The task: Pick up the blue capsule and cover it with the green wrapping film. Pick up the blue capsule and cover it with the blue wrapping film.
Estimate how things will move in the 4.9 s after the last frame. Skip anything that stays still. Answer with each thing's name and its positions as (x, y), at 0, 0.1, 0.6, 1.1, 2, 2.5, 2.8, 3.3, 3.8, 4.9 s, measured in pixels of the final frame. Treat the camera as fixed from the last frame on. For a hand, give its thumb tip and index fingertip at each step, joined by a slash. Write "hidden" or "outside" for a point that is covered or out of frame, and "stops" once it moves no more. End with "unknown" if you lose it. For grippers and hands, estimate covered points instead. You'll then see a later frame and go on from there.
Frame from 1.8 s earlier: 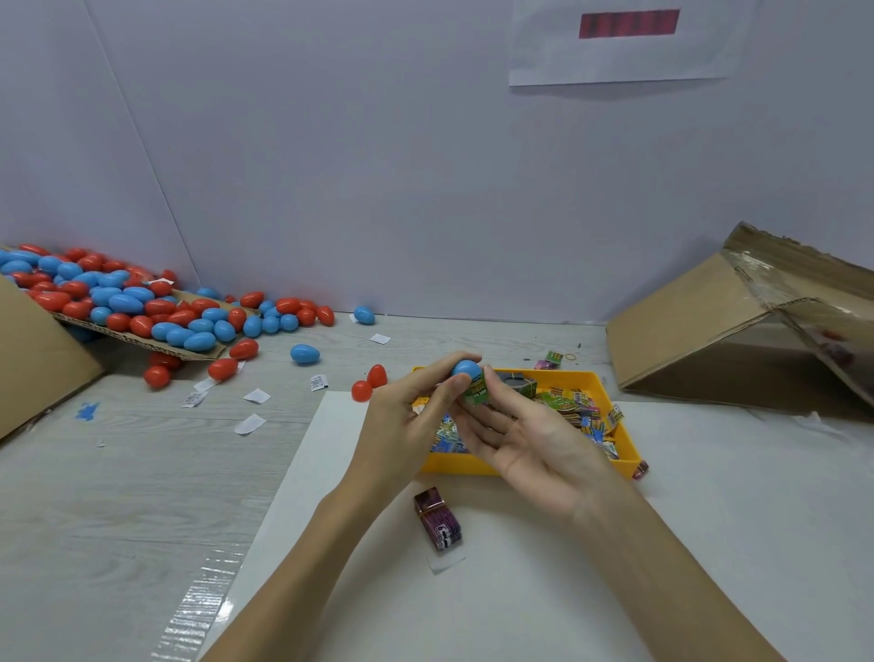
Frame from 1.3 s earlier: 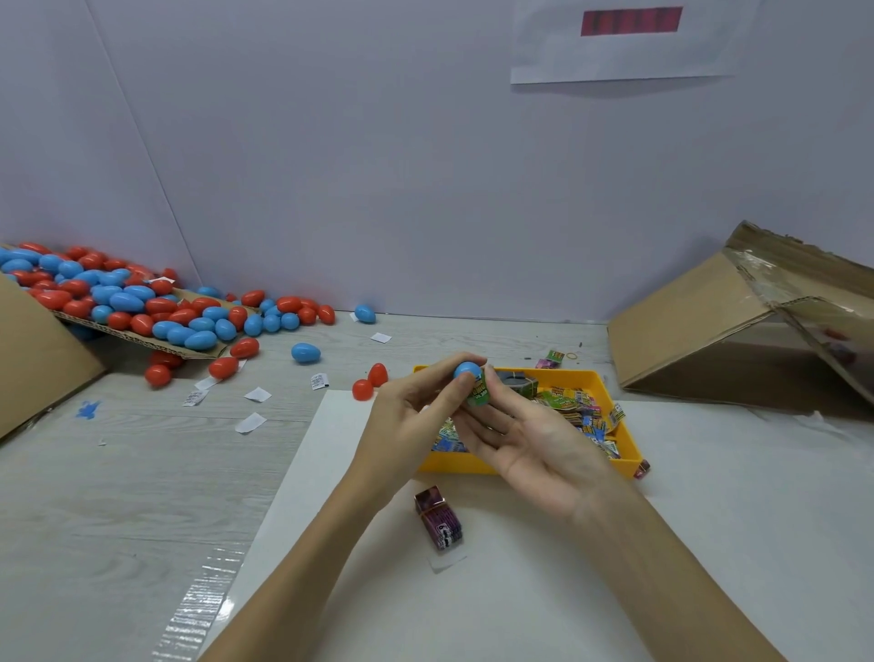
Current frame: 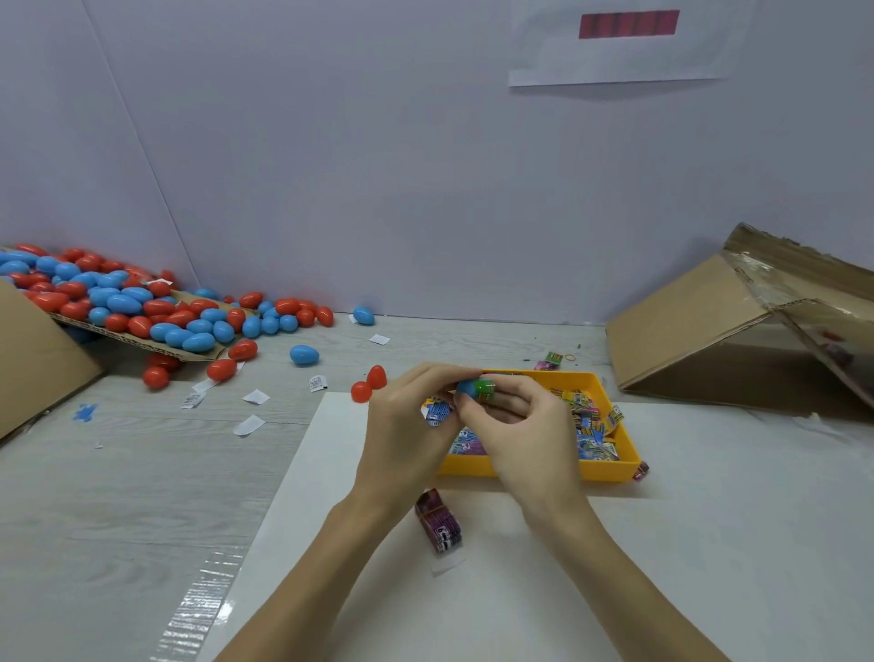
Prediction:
blue egg-shaped capsule: (471, 389) (471, 388) (479, 386) (477, 386) (770, 266) hidden hidden hidden hidden hidden
green wrapping film: (483, 390) (484, 388) (487, 384) (486, 385) (775, 268) hidden hidden hidden hidden hidden
blue egg-shaped capsule: (303, 355) (303, 355) (303, 355) (303, 355) (303, 355) (303, 355) (308, 353) (383, 363) (451, 392) (392, 379)
left hand: (454, 407)/(472, 370) (451, 407)/(469, 369) (458, 405)/(470, 365) (457, 407)/(468, 365) (449, 374)/(448, 362) (348, 376)/(353, 362) (315, 358)/(308, 331) (398, 374)/(385, 340) (450, 411)/(446, 356) (375, 367)/(406, 363)
right hand: (457, 395)/(475, 378) (457, 395)/(478, 375) (457, 397)/(488, 366) (459, 396)/(485, 374) (746, 264)/(718, 246) (491, 386)/(478, 417) (497, 391)/(475, 411) (499, 394)/(474, 410) (460, 392)/(456, 371) (432, 427)/(433, 450)

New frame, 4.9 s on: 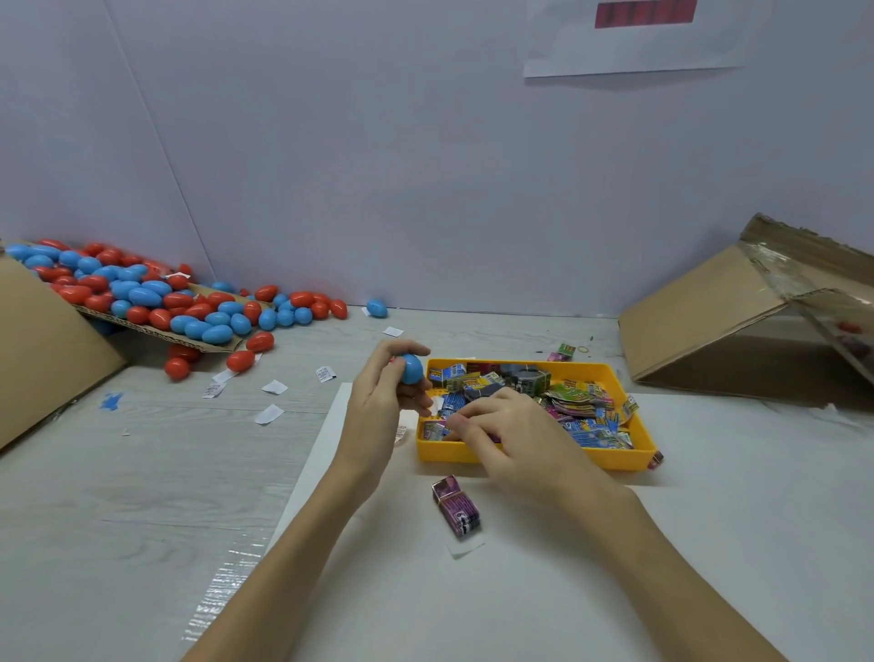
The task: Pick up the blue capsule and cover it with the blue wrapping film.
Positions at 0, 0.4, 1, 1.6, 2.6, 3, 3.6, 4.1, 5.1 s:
blue egg-shaped capsule: (411, 369) (416, 383) (443, 392) (440, 398) (461, 387) (464, 385) (463, 380) (464, 377) (471, 375)
blue wrapping film: (456, 424) (474, 396) (478, 389) (486, 388) (489, 377) (482, 385) (474, 369) (473, 371) (483, 391)
left hand: (394, 357)/(424, 353) (428, 375)/(451, 360) (477, 413)/(478, 378) (468, 392)/(467, 389) (468, 399)/(460, 364) (469, 398)/(466, 362) (459, 379)/(460, 367) (460, 377)/(457, 354) (471, 383)/(472, 339)
right hand: (451, 416)/(450, 438) (487, 401)/(473, 377) (491, 377)/(501, 363) (509, 354)/(507, 344) (496, 379)/(487, 377) (490, 374)/(478, 377) (485, 377)/(485, 357) (479, 381)/(481, 360) (481, 368)/(454, 382)

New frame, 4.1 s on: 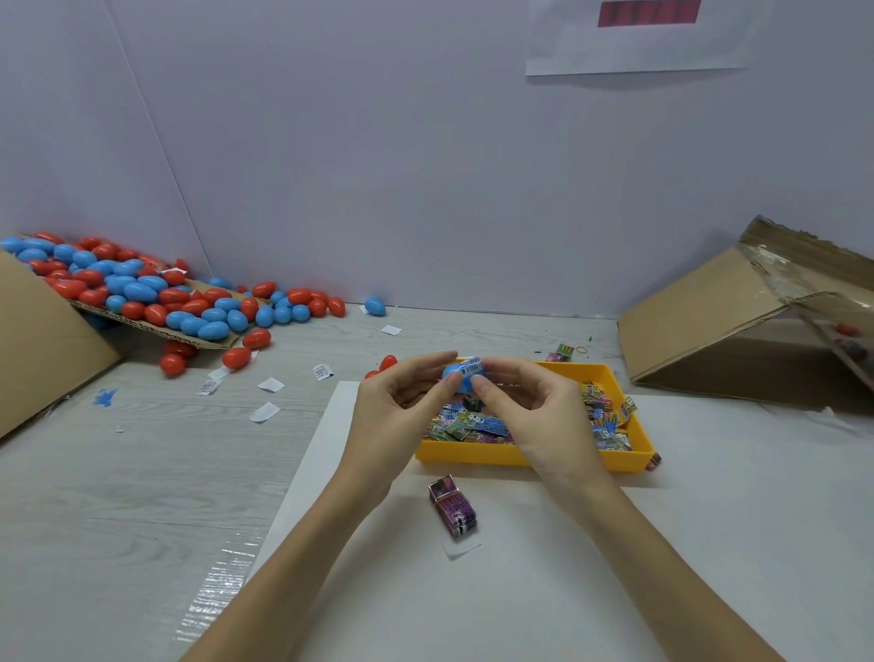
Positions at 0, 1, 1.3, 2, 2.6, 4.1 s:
blue egg-shaped capsule: (462, 377) (469, 374) (475, 387) (474, 385) (485, 384) (521, 345)
blue wrapping film: (471, 370) (481, 390) (477, 391) (481, 390) (487, 384) (525, 355)
left hand: (458, 376)/(455, 353) (469, 383)/(471, 338) (464, 380)/(476, 354) (467, 384)/(477, 351) (466, 402)/(470, 363) (471, 387)/(456, 342)
right hand: (477, 380)/(479, 359) (479, 368)/(452, 381) (478, 367)/(451, 377) (485, 365)/(459, 373) (461, 387)/(482, 369) (543, 336)/(514, 351)

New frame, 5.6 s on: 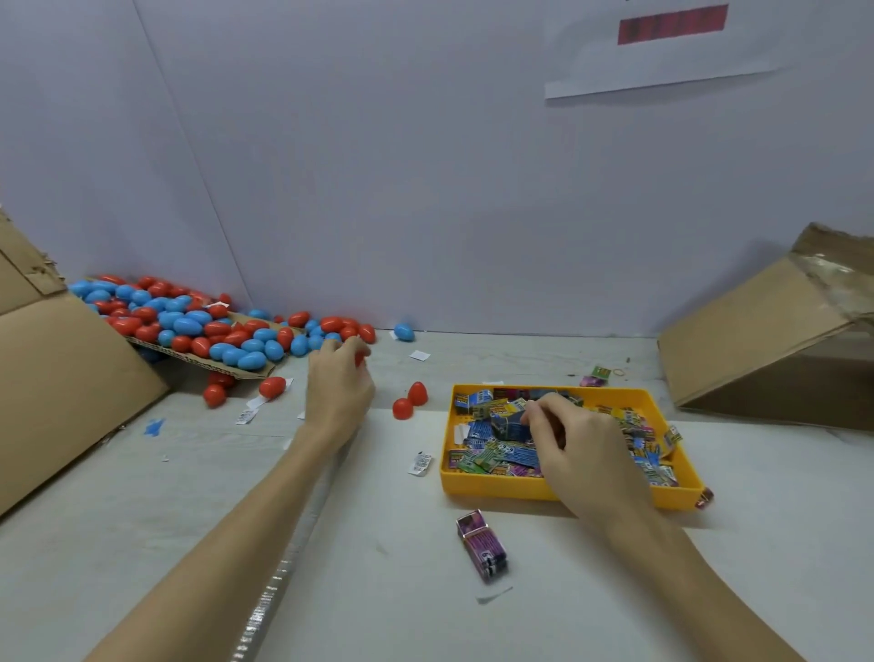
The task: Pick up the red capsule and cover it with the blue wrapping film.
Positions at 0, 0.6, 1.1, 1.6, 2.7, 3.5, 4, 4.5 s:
red egg-shaped capsule: (358, 359) (507, 408) (509, 411) (462, 390) (462, 390) (479, 404) (491, 399) (503, 407)
blue wrapping film: hidden hidden hidden (512, 426) (512, 418) (512, 403) (539, 393) (532, 408)
left hand: (358, 363)/(365, 351) (508, 432)/(508, 367) (502, 426)/(508, 378) (466, 403)/(478, 371) (468, 399)/(484, 389) (498, 407)/(497, 403) (495, 406)/(508, 384) (501, 405)/(502, 383)
right hand: (528, 406)/(523, 425) (514, 412)/(508, 374) (503, 421)/(507, 405) (526, 418)/(515, 418) (526, 408)/(521, 406) (550, 393)/(530, 391) (544, 389)/(539, 402) (544, 392)/(534, 408)

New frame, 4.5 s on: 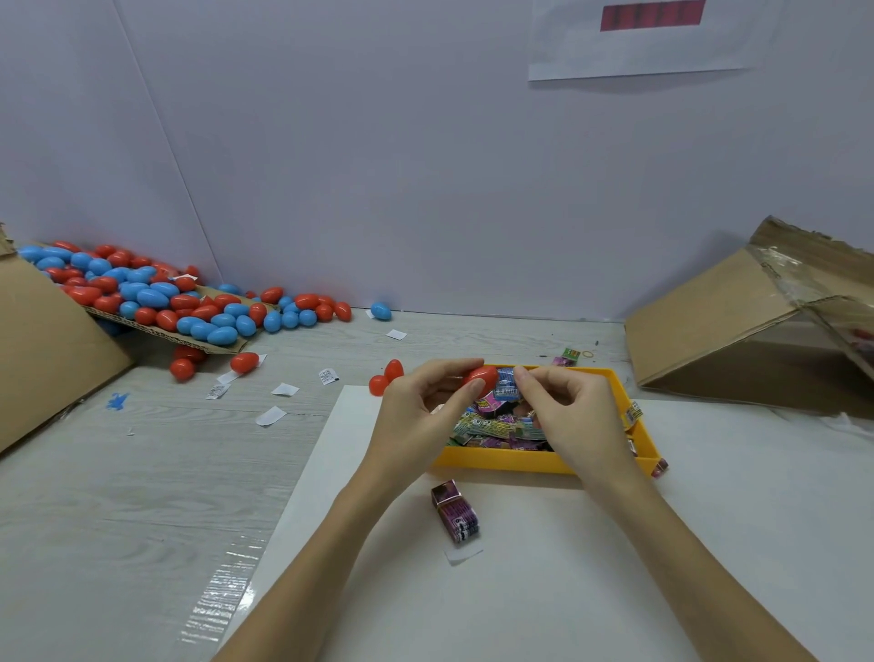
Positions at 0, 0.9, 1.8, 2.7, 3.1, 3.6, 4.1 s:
red egg-shaped capsule: (481, 379) (480, 377) (477, 372) (487, 369) (494, 375) stops
blue wrapping film: (507, 384) (495, 371) (493, 367) (502, 388) (502, 387) (502, 385) (507, 371)
left hand: (477, 380)/(478, 359) (489, 387)/(482, 364) (479, 376)/(480, 354) (493, 386)/(480, 334) (486, 380)/(491, 348) (484, 382)/(486, 353) (470, 361)/(482, 347)
right hand: (519, 368)/(508, 384) (505, 378)/(500, 362) (505, 376)/(497, 353) (503, 371)/(485, 370) (502, 366)/(483, 374) (501, 363)/(482, 370) (490, 382)/(495, 352)

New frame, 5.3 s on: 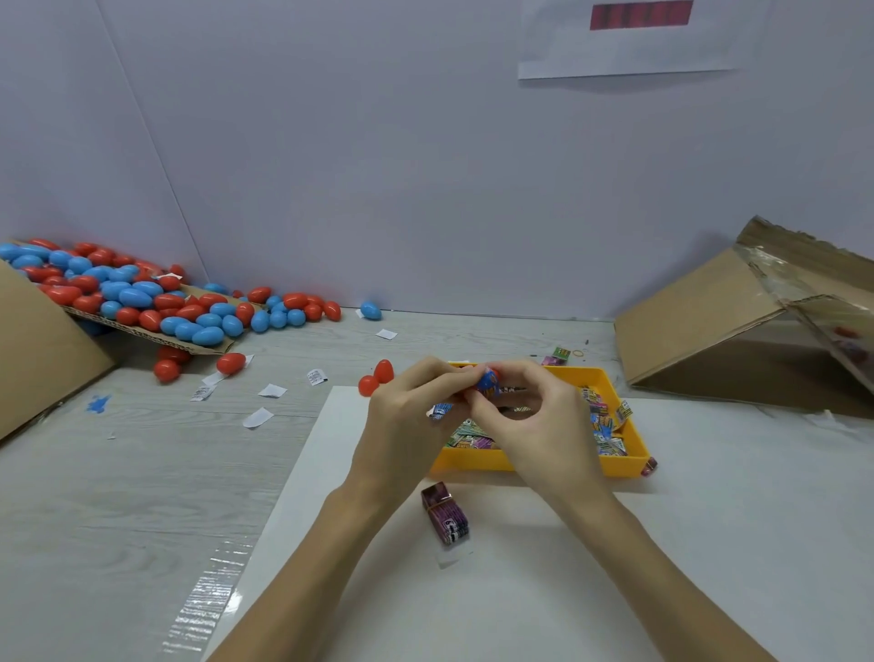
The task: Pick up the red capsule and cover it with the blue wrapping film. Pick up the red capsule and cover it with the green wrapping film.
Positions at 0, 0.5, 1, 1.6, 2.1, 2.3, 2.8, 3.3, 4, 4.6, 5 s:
red egg-shaped capsule: (488, 378) (474, 373) (473, 375) (715, 260) hidden hidden hidden hidden hidden hidden hidden
blue wrapping film: (486, 379) (476, 372) (474, 373) (709, 265) hidden hidden hidden hidden hidden hidden hidden
red egg-shaped capsule: (231, 363) (231, 363) (231, 363) (231, 363) (231, 363) (231, 363) (272, 350) (475, 380) (429, 363) (420, 360) (427, 362)
yellow-green wrapping film: hidden hidden hidden hidden hidden hidden hidden hidden hidden (467, 426) (490, 401)
left hand: (461, 396)/(470, 365) (475, 390)/(465, 350) (476, 391)/(465, 349) (473, 384)/(468, 360) (408, 361)/(414, 363) (306, 358)/(287, 343) (282, 358)/(279, 339) (478, 390)/(479, 366) (435, 366)/(434, 336) (410, 358)/(435, 343) (419, 361)/(443, 349)
right hand: (468, 391)/(482, 368) (493, 376)/(484, 362) (496, 378)/(487, 363) (711, 267)/(679, 257) (531, 357)/(513, 356) (514, 381)/(498, 384) (500, 391)/(488, 395) (477, 407)/(479, 350) (471, 411)/(469, 418) (464, 413)/(477, 451) (505, 396)/(487, 373)

